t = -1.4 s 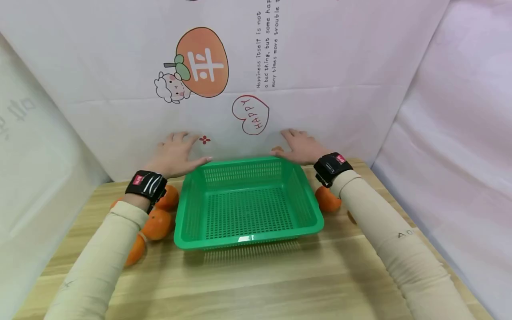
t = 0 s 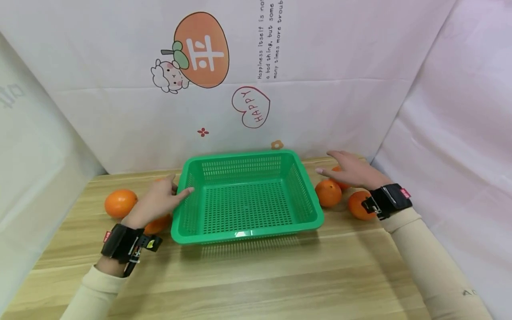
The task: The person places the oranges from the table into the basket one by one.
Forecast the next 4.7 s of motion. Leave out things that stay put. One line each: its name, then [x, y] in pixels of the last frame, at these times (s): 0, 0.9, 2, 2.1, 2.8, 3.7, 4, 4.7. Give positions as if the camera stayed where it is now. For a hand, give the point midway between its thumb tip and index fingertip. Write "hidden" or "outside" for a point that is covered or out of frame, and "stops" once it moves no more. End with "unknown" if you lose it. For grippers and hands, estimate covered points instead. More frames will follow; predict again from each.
orange: [362, 205] [362, 205] [361, 205] [361, 205] [363, 207] [364, 203] [362, 200] [349, 193]
right hand: [327, 162] [357, 196] [355, 205] [355, 204] [359, 207] [360, 207] [365, 207] [345, 196]

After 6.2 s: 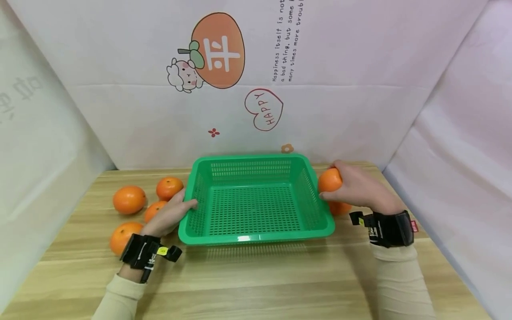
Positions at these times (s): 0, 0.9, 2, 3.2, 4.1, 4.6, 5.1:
orange: [332, 183] [299, 168] [246, 175] [216, 182] [217, 189] stops
right hand: [331, 187] [297, 173] [246, 181] [215, 189] [215, 194] [213, 197] [213, 197]

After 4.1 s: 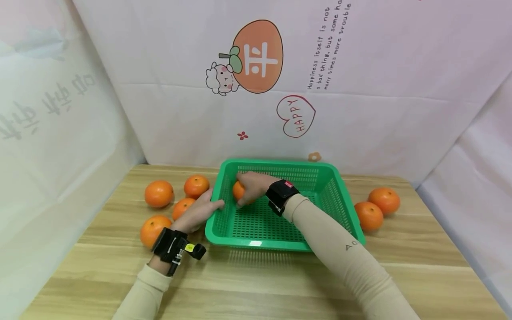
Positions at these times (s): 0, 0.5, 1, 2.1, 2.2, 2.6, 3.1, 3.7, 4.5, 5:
right hand: [241, 196] [239, 198] [238, 199] [239, 187] [239, 185] [245, 180] [267, 179] [287, 180] [343, 177] [367, 183]

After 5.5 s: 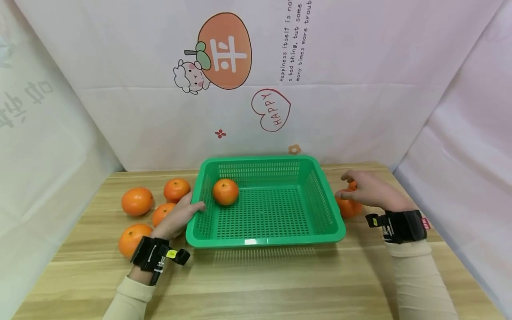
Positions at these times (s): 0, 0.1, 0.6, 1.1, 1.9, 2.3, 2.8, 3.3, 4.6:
orange: [349, 204] [349, 204] [349, 204] [348, 203] [346, 202] [347, 200] [347, 193] [354, 187] [329, 185]
right hand: [343, 188] [343, 190] [342, 196] [341, 200] [338, 203] [334, 202] [339, 197] [348, 193] [322, 190]

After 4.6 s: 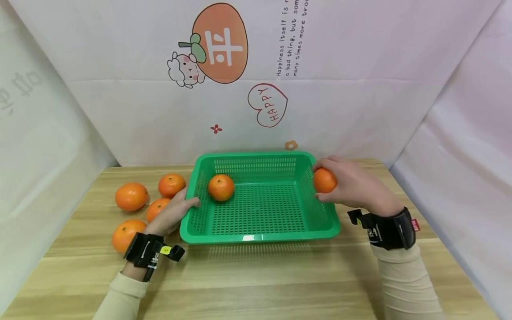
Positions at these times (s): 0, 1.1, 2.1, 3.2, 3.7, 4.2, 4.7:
orange: [326, 181] [287, 183] [244, 193] [220, 214] [220, 218] stops
right hand: [319, 186] [284, 191] [242, 201] [219, 225] [217, 227] [216, 222] [212, 219]

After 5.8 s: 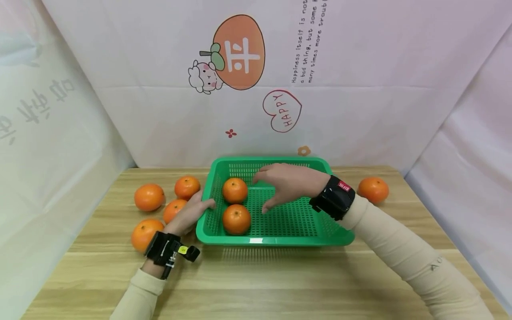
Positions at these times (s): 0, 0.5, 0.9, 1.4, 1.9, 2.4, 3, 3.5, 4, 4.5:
right hand: [263, 200] [283, 189] [299, 180] [322, 169] [349, 160] [367, 164] [370, 177] [368, 185] [367, 189] [366, 192]

